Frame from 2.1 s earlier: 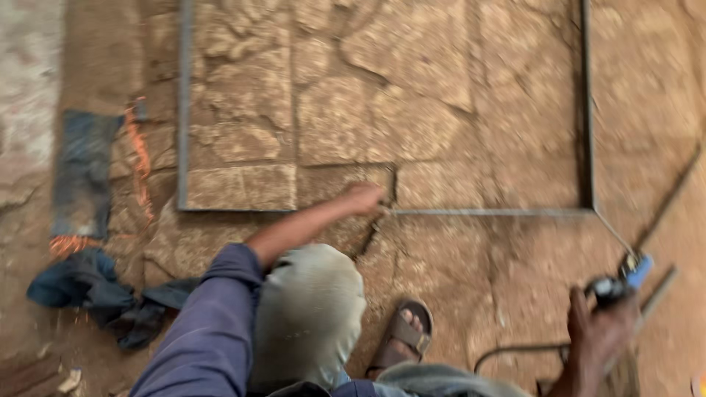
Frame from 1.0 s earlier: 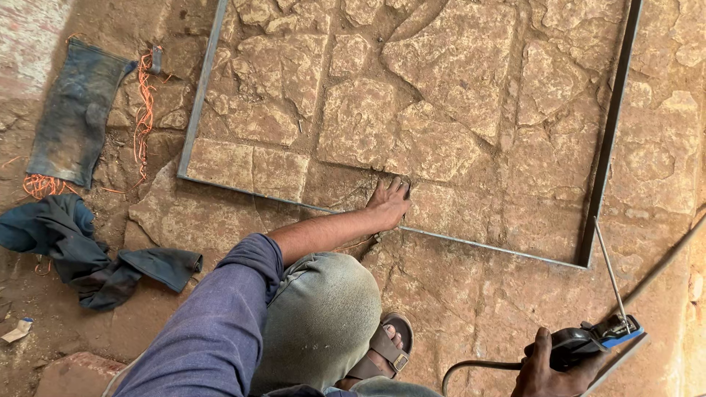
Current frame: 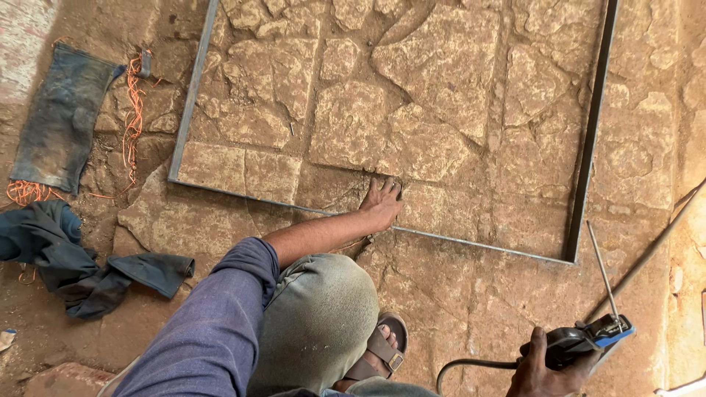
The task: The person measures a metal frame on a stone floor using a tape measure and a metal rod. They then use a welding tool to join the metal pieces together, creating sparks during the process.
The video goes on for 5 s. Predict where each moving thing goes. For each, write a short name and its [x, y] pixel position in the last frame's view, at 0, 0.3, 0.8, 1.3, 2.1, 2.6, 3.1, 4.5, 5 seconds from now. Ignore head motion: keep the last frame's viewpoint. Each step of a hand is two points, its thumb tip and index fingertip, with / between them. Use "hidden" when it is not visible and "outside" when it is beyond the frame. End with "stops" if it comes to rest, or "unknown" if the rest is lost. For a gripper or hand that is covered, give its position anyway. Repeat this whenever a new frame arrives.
black and blue welding electrode holder: [582, 342] [584, 340] [586, 342] [589, 346] [588, 347] [593, 350] [594, 345] [604, 359] [598, 357]
right hand: [538, 332]/[588, 330] [540, 332]/[588, 330] [542, 334]/[590, 333] [544, 336]/[600, 338] [544, 338]/[597, 338] [555, 339]/[582, 345] [552, 335]/[600, 348] [561, 343]/[589, 352] [557, 335]/[574, 347]

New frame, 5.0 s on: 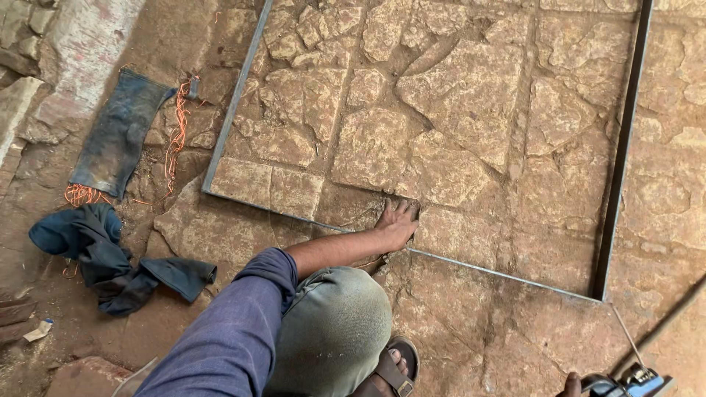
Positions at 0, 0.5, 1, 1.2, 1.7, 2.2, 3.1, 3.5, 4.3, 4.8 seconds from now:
black and blue welding electrode holder: [623, 387] [607, 384] outside outside outside outside [617, 396] [616, 396] outside [599, 392]
left hand: [398, 232]/[416, 219] [395, 235]/[415, 222] [397, 237]/[415, 218] [395, 232]/[415, 219] [395, 232]/[412, 217] [392, 239]/[411, 219] [397, 248]/[409, 219] [392, 241]/[409, 219] [393, 240]/[412, 221] [407, 235]/[412, 227]
right hand: [577, 361]/[596, 376] [580, 367]/[609, 384] [593, 377]/outside [595, 381]/outside [586, 388]/outside [583, 387]/outside [579, 382]/outside [579, 383]/outside [580, 383]/[616, 395] [561, 376]/[587, 384]

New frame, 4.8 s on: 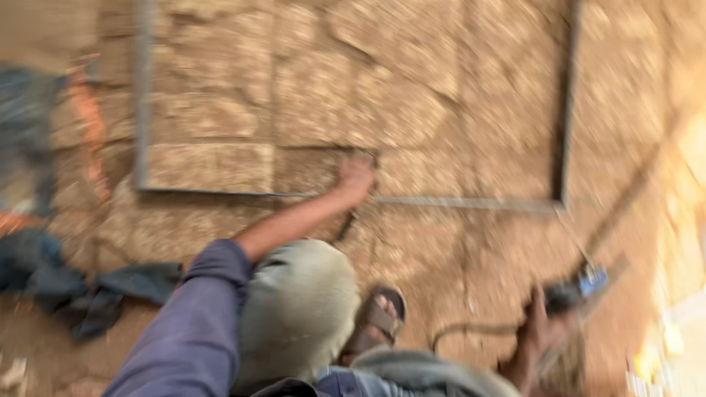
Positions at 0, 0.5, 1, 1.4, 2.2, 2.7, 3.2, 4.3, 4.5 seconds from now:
black and blue welding electrode holder: [571, 292] [542, 291] [563, 281] [574, 277] [573, 275] [574, 276] [573, 276] [570, 274] [578, 278]
left hand: [372, 190]/[375, 181] [370, 198]/[373, 167] [370, 198]/[373, 164] [368, 198]/[370, 164] stops
right hand: [536, 287]/[560, 288] [548, 283]/[550, 283] [531, 274]/[567, 282] [535, 274]/[591, 286] [536, 273]/[595, 284] [537, 273]/[594, 285] [533, 273]/[588, 285] [533, 273]/[584, 283] [538, 272]/[597, 288]

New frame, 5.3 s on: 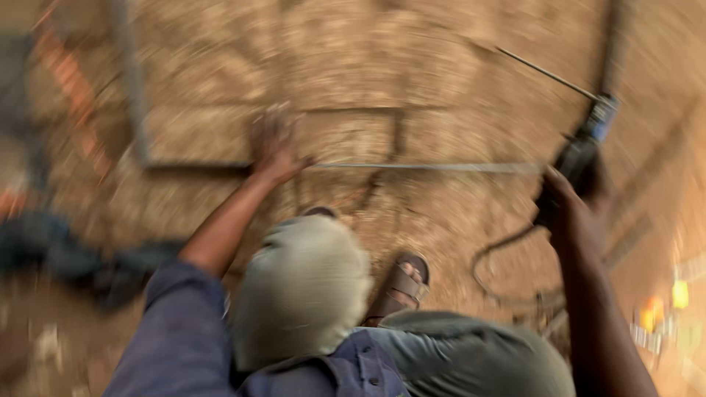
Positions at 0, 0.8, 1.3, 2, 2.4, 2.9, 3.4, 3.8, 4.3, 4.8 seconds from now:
black and blue welding electrode holder: [580, 154] [207, 164] [194, 192] [193, 191] [195, 186] [204, 186] [201, 191] [200, 192] [228, 160] [531, 156]
left hand: [317, 161]/[298, 115] [285, 155]/[255, 123] [273, 139]/[231, 109] [271, 143]/[235, 114] [276, 147]/[237, 119] [276, 141]/[235, 115] [281, 143]/[242, 116] [280, 146]/[242, 119] [283, 146]/[240, 118] [303, 176]/[277, 142]
right hand: [547, 172]/[565, 156] [235, 187]/[202, 140] [222, 218]/[187, 176] [218, 216]/[181, 173] [218, 210]/[183, 166] [228, 213]/[195, 182] [225, 217]/[193, 174] [223, 217]/[192, 173] [254, 194]/[234, 166] [527, 151]/[536, 123]

